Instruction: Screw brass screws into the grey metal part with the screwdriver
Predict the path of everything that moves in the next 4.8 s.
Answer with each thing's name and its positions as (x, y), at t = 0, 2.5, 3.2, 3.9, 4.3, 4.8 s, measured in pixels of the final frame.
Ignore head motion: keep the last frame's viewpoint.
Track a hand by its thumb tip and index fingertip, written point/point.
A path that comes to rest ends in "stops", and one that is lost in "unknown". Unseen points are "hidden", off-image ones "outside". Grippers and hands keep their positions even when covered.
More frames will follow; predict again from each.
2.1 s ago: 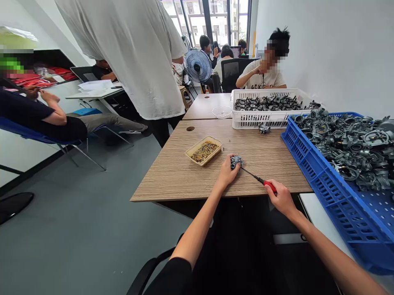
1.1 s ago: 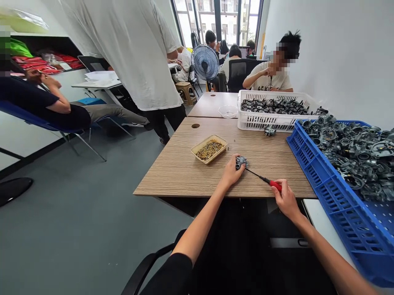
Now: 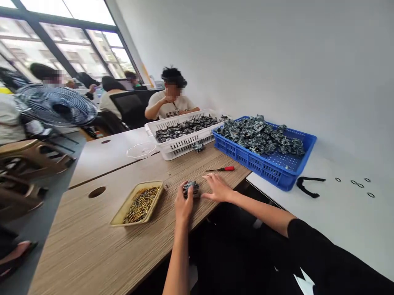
grey metal part: hidden hidden hidden (251, 126) (213, 165) (199, 179)
left hand: (191, 186)/(189, 182) (189, 188)/(192, 190) (190, 187)/(192, 190) (190, 187)/(193, 189) (191, 185)/(192, 187) (188, 183)/(190, 183)
right hand: (202, 196)/(202, 177) (331, 162)/(337, 162) (248, 133)/(256, 131) (244, 128)/(248, 122) (211, 171)/(204, 162) (199, 186)/(188, 178)

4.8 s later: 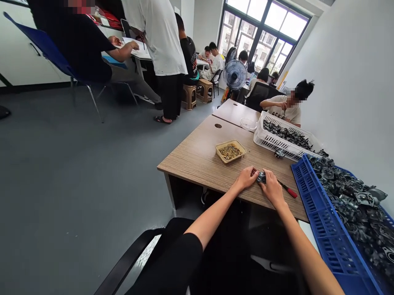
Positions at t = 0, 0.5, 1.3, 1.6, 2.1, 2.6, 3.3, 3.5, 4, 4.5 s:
left hand: (258, 172)/(258, 173) (257, 171)/(258, 171) (259, 179)/(259, 171) (261, 177)/(257, 170) (224, 144)/(226, 145) (221, 151)/(222, 150) (221, 151)/(221, 151) (222, 151)/(222, 150) (226, 149)/(225, 148) unknown
right hand: (262, 182)/(261, 169) (265, 182)/(269, 172) (289, 195)/(292, 190) stops

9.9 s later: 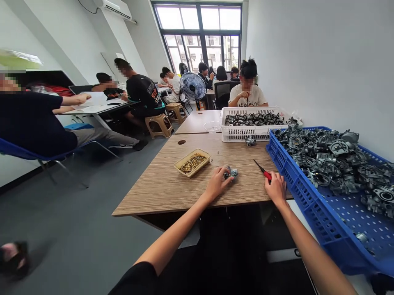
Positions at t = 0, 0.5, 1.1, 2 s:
right hand: (268, 178)/(268, 174) (265, 177)/(267, 176) (267, 169)/(264, 167) (262, 174)/(259, 174)

